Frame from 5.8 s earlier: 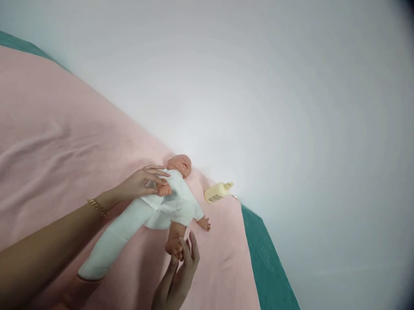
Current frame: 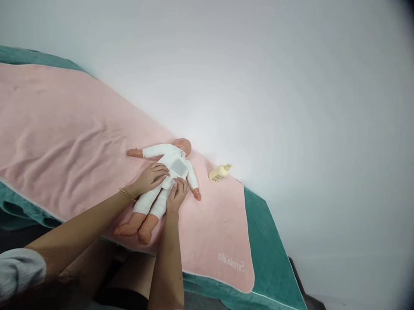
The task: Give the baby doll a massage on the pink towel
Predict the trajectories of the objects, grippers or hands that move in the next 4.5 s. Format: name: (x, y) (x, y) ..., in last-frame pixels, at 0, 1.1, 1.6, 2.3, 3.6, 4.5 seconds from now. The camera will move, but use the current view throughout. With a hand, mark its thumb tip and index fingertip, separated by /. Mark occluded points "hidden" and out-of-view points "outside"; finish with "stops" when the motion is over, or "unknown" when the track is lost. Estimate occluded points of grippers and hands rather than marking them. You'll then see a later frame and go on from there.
left hand: (165, 176)/(169, 177) (179, 164)/(179, 166) (180, 160)/(179, 162) (177, 161)/(180, 159) (170, 160)/(173, 163) (165, 177)/(166, 182)
right hand: (176, 184)/(173, 180) (182, 170)/(181, 164) (183, 166)/(179, 162) (181, 167)/(180, 160) (188, 174)/(185, 168) (179, 184)/(169, 183)

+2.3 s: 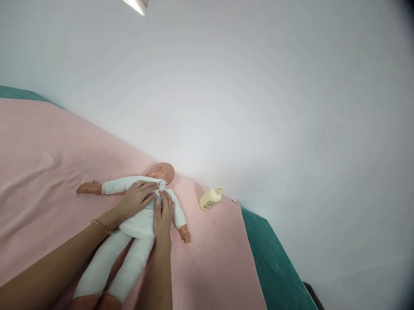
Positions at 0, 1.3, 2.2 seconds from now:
left hand: (154, 195)/(158, 190) (141, 197)/(147, 198) (133, 223)/(135, 229)
right hand: (158, 202)/(158, 192) (168, 211)/(164, 203) (155, 229)/(141, 230)

